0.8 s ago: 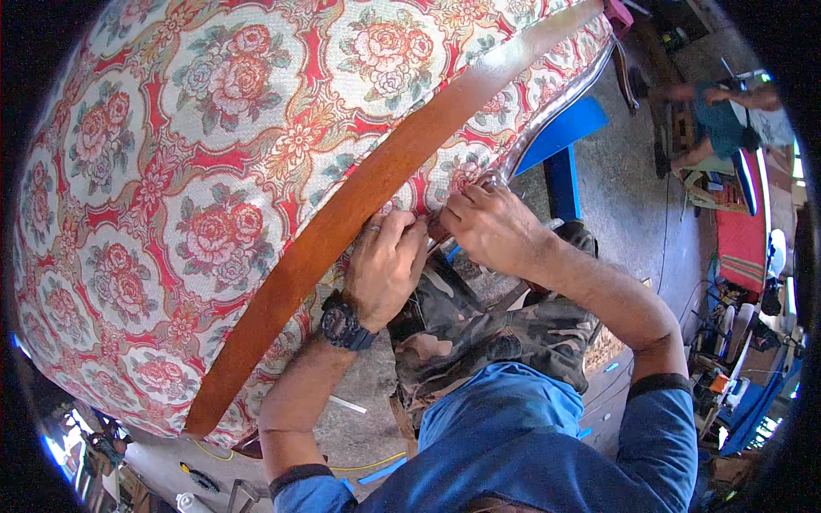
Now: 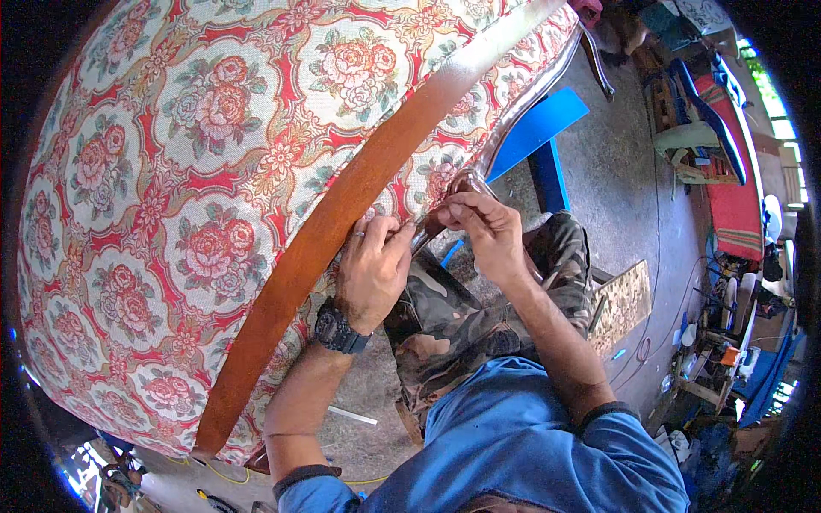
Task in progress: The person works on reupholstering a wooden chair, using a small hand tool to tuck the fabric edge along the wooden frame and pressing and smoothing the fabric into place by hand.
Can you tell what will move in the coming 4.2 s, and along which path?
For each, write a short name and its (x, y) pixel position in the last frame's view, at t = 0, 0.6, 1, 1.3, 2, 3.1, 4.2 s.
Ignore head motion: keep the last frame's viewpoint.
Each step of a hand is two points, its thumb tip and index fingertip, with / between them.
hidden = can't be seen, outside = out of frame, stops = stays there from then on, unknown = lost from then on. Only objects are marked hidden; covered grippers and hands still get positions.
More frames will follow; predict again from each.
right hand: (456, 205)/(446, 201) (439, 215)/(449, 212) (439, 211)/(450, 211) (438, 215)/(448, 211) (434, 210)/(444, 210) (445, 219)/(445, 207) (435, 212)/(441, 210)

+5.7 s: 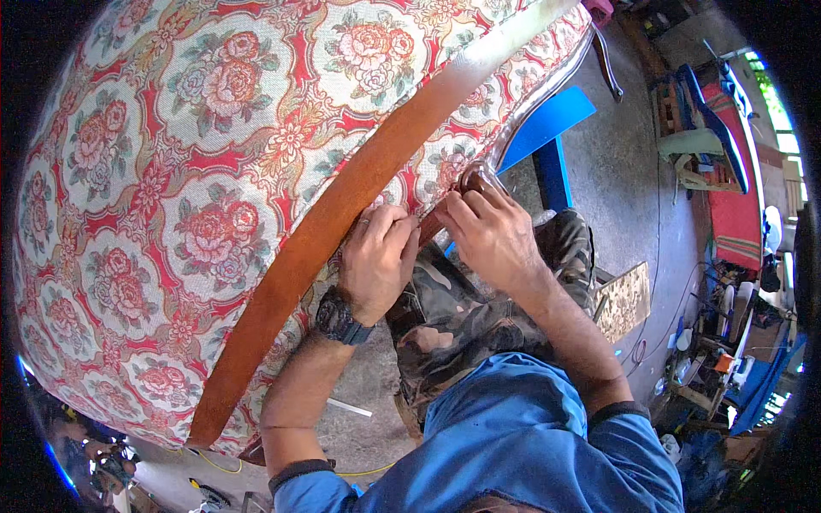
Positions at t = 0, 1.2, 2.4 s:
small thin metal hand tool: (440, 208) (425, 200) hidden
left hand: (412, 232)/(413, 221) (410, 229)/(417, 217) (337, 207)/(339, 225)
right hand: (445, 220)/(454, 207) (439, 207)/(447, 203) (535, 316)/(534, 305)

